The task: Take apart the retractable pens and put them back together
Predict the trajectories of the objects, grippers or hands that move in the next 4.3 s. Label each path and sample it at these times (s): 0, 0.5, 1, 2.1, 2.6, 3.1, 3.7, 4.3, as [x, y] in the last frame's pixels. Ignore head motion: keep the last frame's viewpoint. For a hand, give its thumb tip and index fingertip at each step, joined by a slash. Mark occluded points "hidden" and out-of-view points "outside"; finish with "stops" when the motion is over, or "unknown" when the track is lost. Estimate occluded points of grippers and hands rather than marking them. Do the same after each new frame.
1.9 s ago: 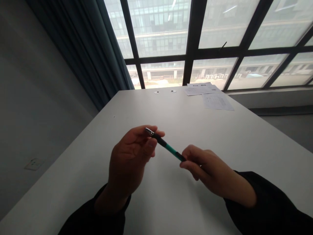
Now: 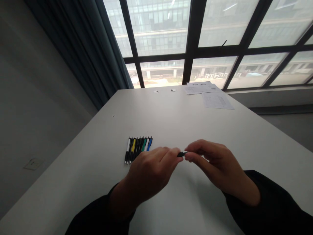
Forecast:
left hand: [180, 160]/[180, 154] [182, 162]/[175, 160] [181, 161]/[177, 160] [171, 158]/[172, 162] [173, 158]/[173, 163] [174, 160]/[170, 167] [183, 162]/[173, 167] [180, 161]/[174, 165]
right hand: [187, 158]/[186, 155] [189, 161]/[186, 161] [188, 161]/[184, 159] [196, 152]/[193, 154] [201, 160]/[198, 163] [187, 159]/[188, 158] [186, 165]/[185, 165] [194, 162]/[190, 162]

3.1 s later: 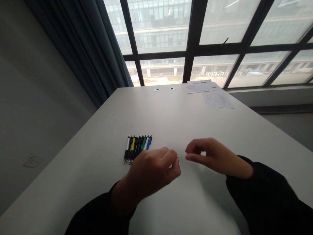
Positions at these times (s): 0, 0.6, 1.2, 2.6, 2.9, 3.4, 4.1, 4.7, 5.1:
green retractable pen: hidden hidden hidden hidden hidden hidden [173, 163] [176, 170] [187, 171]
small metal pen spring: hidden hidden [188, 157] hidden hidden hidden hidden [201, 159] [201, 159]
thin pen ink refill: [178, 157] [181, 159] [183, 157] [185, 157] [185, 157] [184, 157] [186, 158] [215, 163] [220, 172]
left hand: [173, 158]/[170, 166] [183, 161]/[172, 166] [180, 160]/[173, 164] [181, 160]/[174, 165] [181, 160]/[173, 165] [181, 160]/[174, 165] [182, 161]/[178, 167] [183, 153]/[186, 150] [193, 156]/[189, 154]
right hand: [187, 158]/[188, 157] [186, 164]/[185, 164] [194, 161]/[189, 161] [205, 164]/[200, 159] [206, 164]/[204, 164] [204, 163]/[211, 168] [191, 167]/[186, 160] [209, 148]/[216, 155] [212, 158]/[219, 164]

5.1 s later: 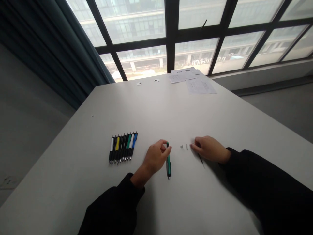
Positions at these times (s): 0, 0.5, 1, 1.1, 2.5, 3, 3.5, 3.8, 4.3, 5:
green retractable pen: [168, 162] [170, 156] [170, 156] [169, 156] [165, 154] [162, 149] stops
thin pen ink refill: [200, 157] [199, 153] [199, 153] [199, 153] [200, 150] [179, 131] [175, 126] [169, 138] stops
left hand: [171, 146]/[169, 145] [172, 142]/[170, 139] [165, 138]/[164, 142] [169, 143]/[167, 145] [169, 147]/[166, 151] [159, 149]/[163, 150] [161, 150]/[164, 149] [159, 148]/[163, 148] [160, 148]/[164, 148] [161, 150]/[163, 148]
right hand: [191, 145]/[198, 149] [198, 140]/[206, 146] [197, 137]/[204, 145] [197, 138]/[204, 145] [203, 152]/[205, 154] [178, 130]/[181, 130] [173, 127]/[172, 127] [166, 142]/[164, 138] [167, 142]/[167, 143] [169, 144]/[169, 143]

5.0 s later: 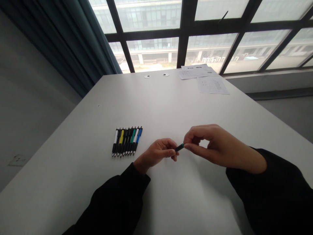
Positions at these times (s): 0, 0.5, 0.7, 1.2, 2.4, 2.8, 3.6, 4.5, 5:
silver cone pen tip: [189, 148] [189, 148] [189, 148] [189, 148] [189, 148] [189, 148] [189, 148] [188, 134] [187, 137]
left hand: [175, 153]/[176, 149] [175, 151]/[175, 148] [175, 150]/[175, 148] [174, 150]/[175, 148] [175, 151]/[176, 150] [176, 151]/[176, 149] [174, 145]/[178, 148] stops
right hand: [189, 147]/[189, 147] [196, 152]/[194, 148] [199, 148]/[195, 148] [200, 147]/[195, 146] [188, 142]/[188, 141] [194, 145]/[194, 146] [191, 152]/[187, 147] [189, 137]/[186, 134] [188, 141]/[186, 140]

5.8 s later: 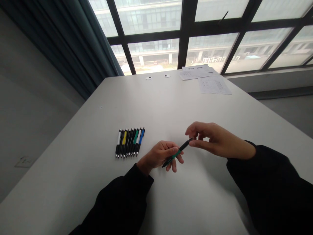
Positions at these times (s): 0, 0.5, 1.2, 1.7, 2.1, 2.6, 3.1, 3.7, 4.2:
green retractable pen: [177, 153] [176, 155] [168, 151] [170, 161] [166, 145] [214, 122] [221, 125] [219, 126] [216, 125]
left hand: [178, 148]/[183, 155] [181, 151]/[182, 156] [164, 152]/[156, 113] [172, 167]/[164, 136] [174, 142]/[158, 116] [200, 167]/[198, 162] [203, 171]/[201, 171] [200, 173]/[199, 173] [172, 146]/[171, 145]
right hand: [188, 142]/[189, 141] [187, 144]/[200, 148] [168, 199]/[180, 201] [171, 201]/[175, 204] [168, 177]/[180, 183] [217, 134]/[221, 138] [225, 135]/[231, 140] [223, 136]/[229, 142] [220, 133]/[228, 142]

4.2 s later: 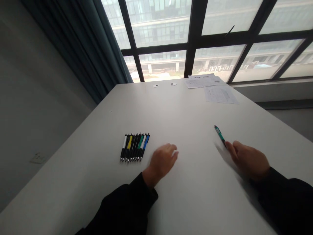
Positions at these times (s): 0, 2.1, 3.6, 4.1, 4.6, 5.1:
green retractable pen: [221, 136] [200, 137] stops
blue retractable pen: [145, 147] [187, 128] [188, 139] [188, 144] [184, 140] [180, 134]
left hand: [175, 153]/[174, 152] [135, 140]/[136, 134] [136, 142]/[136, 169] [136, 143]/[135, 174] [133, 136]/[140, 157] [137, 135]/[142, 133]
right hand: [225, 144]/[233, 153] [209, 137]/[214, 130] unknown

